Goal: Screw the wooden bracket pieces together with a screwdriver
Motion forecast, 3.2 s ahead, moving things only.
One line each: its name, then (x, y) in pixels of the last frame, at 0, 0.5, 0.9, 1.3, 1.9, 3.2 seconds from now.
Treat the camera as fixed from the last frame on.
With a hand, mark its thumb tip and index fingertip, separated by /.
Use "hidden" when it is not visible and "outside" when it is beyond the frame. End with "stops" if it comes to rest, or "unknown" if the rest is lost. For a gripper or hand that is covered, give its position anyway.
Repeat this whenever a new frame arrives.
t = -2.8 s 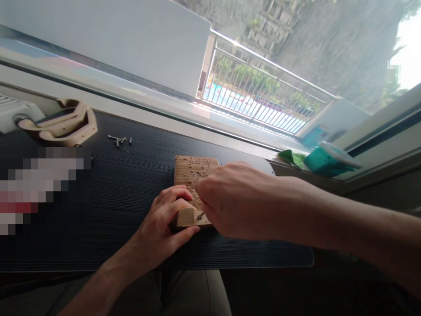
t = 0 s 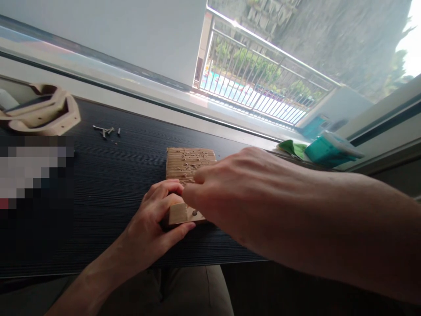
black-handled screwdriver: (197, 212) (197, 209) (198, 204) (201, 192) (198, 203) (201, 205)
right hand: (223, 210)/(209, 226) (219, 189)/(228, 220) (228, 193)/(214, 227) (200, 190)/(211, 202) (213, 200)/(213, 217) (216, 190)/(216, 214)

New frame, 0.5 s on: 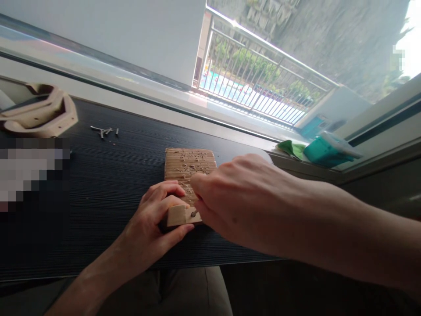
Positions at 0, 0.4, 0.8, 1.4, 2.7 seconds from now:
black-handled screwdriver: (195, 212) (196, 208) (200, 194) (196, 206) (199, 208)
right hand: (218, 191)/(226, 223) (226, 197)/(212, 230) (198, 192)/(209, 204) (211, 202)/(211, 220) (215, 192)/(215, 217)

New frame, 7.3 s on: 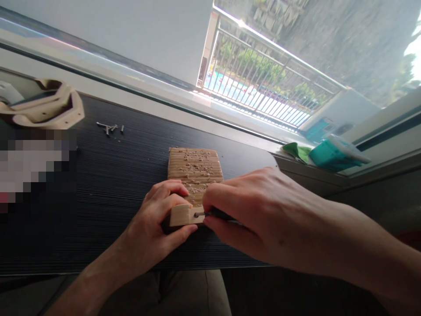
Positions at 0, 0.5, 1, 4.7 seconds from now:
light wooden bracket: (189, 215) (192, 216) (180, 216) (188, 218)
right hand: (213, 214)/(222, 226) (219, 216)/(220, 230) (191, 207)/(207, 222) (207, 215)/(218, 232)

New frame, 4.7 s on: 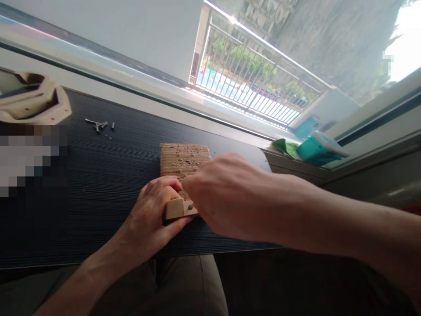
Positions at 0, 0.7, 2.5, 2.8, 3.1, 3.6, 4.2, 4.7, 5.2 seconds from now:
black-handled screwdriver: hidden (237, 219) (222, 215) (221, 215) (220, 214) (214, 211) (211, 210) (217, 209) (219, 217)
light wooden bracket: (182, 209) (200, 199) hidden (202, 180) (203, 182) (205, 184) (203, 187) (208, 192) (206, 188)
rough wooden block: (184, 166) (191, 180) hidden (156, 211) (158, 212) (162, 213) (162, 214) (167, 223) (165, 216)
left hand: (182, 213)/(178, 204) (177, 151)/(168, 144) unknown
right hand: (199, 202)/(209, 216) (246, 221)/(232, 221) (225, 222)/(217, 206) (225, 222)/(217, 205) (223, 221)/(216, 204) (219, 219)/(211, 203) (216, 222)/(205, 212) (214, 215)/(215, 199) (224, 225)/(217, 214)

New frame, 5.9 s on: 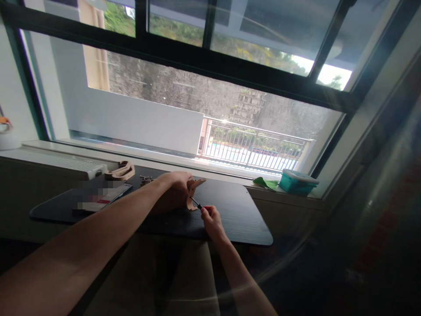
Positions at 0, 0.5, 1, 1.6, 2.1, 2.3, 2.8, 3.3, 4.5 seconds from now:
left hand: (192, 190)/(191, 187) (192, 189)/(192, 186) (188, 199)/(190, 183) (187, 198)/(188, 184) (186, 198)/(188, 186) (186, 199)/(189, 186) (186, 199)/(188, 185) (185, 197)/(189, 186) (184, 196)/(180, 182)
right hand: (203, 208)/(202, 209) (198, 210)/(197, 208) (200, 210)/(199, 203) (199, 206)/(198, 206) (197, 212)/(192, 210) (196, 209)/(194, 206) (199, 210)/(197, 204) (199, 205)/(197, 204) (199, 207)/(193, 201)

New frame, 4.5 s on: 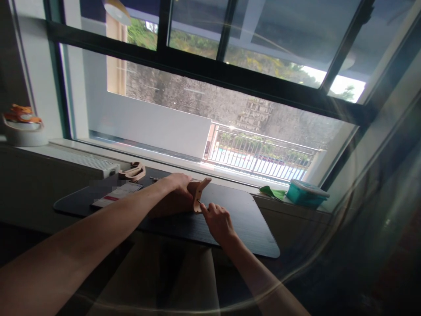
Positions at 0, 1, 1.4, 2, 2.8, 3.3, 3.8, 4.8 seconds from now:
black-handled screwdriver: (202, 206) (202, 209) (202, 212) (202, 211) (204, 213) (202, 211) (208, 214) (210, 214)
right hand: (207, 212)/(201, 205) (208, 216)/(201, 210) (205, 218)/(199, 212) (205, 218)/(203, 215) (208, 212)/(206, 212) (208, 218)/(204, 216) (210, 216)/(209, 214) (208, 217)/(207, 209)

